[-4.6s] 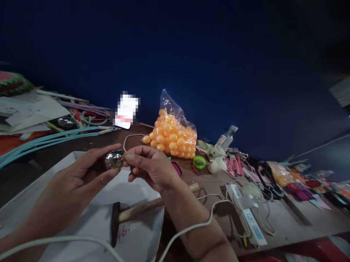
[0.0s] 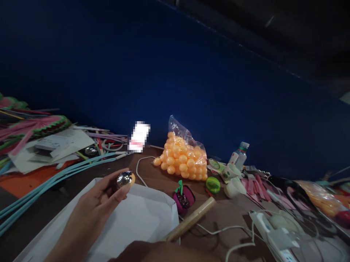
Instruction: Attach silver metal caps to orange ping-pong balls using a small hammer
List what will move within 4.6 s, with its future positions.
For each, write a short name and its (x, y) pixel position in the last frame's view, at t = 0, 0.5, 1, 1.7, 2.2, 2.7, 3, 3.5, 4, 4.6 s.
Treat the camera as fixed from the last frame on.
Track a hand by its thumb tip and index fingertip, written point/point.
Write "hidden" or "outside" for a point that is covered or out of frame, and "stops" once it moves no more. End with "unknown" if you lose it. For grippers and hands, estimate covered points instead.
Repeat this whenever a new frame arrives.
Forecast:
orange ball with silver metal cap: (126, 180) (124, 181) (125, 180) (127, 182) (128, 183) (131, 184) (132, 184) (130, 184) (128, 179) (128, 181)
left hand: (130, 183)/(126, 172) (128, 183)/(125, 171) (127, 186)/(124, 172) (130, 189)/(125, 173) (132, 190)/(129, 176) unknown

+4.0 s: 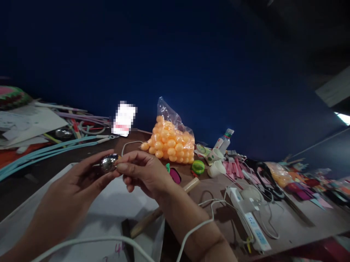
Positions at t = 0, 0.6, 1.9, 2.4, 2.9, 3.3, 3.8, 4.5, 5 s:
orange ball with silver metal cap: (110, 163) (110, 165) (109, 167) (110, 168) (110, 170) (111, 171) (115, 170) (113, 167) (104, 167)
left hand: (117, 169)/(108, 152) (115, 170)/(107, 153) (115, 172)/(108, 154) (115, 171)/(109, 155) (115, 175)/(113, 158) (115, 174)/(116, 159) (115, 175)/(117, 157) (117, 171)/(116, 154) (114, 170)/(112, 155)
right hand: (117, 167)/(118, 164) (120, 162)/(126, 163) (118, 166)/(122, 167) (118, 167)/(123, 167) (117, 168)/(125, 168) (117, 168)/(127, 169) (118, 167)/(129, 168) (137, 172)/(140, 172) (160, 216)/(153, 200)

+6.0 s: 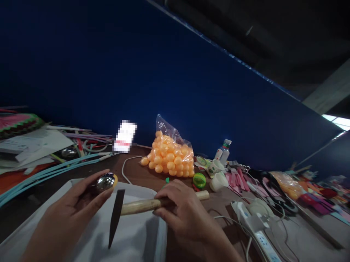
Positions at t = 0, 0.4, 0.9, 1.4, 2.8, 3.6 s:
orange ball with silver metal cap: (107, 182) (109, 187) (112, 184) (114, 184) (112, 185) (109, 185)
small wooden-handled hammer: (150, 205) (150, 186) (151, 185) (152, 184) (153, 185) (146, 192)
left hand: (111, 180)/(105, 173) (116, 188)/(110, 177) (116, 187)/(110, 174) (118, 189)/(112, 173) stops
right hand: (156, 212)/(156, 201) (158, 195)/(156, 187) (160, 195)/(155, 190) (160, 194)/(155, 192) (161, 198)/(155, 189) (156, 203)/(149, 195)

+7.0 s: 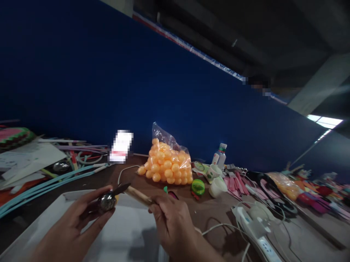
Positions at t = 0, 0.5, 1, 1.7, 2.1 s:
orange ball with silver metal cap: hidden hidden (114, 172) (138, 165) hidden
small wooden-handled hammer: (145, 199) (151, 205) (133, 231) (128, 253) (128, 253)
right hand: (155, 206)/(149, 204) (154, 205)/(155, 213) (134, 240)/(137, 232) (145, 206)/(144, 207) (137, 204)/(135, 207)

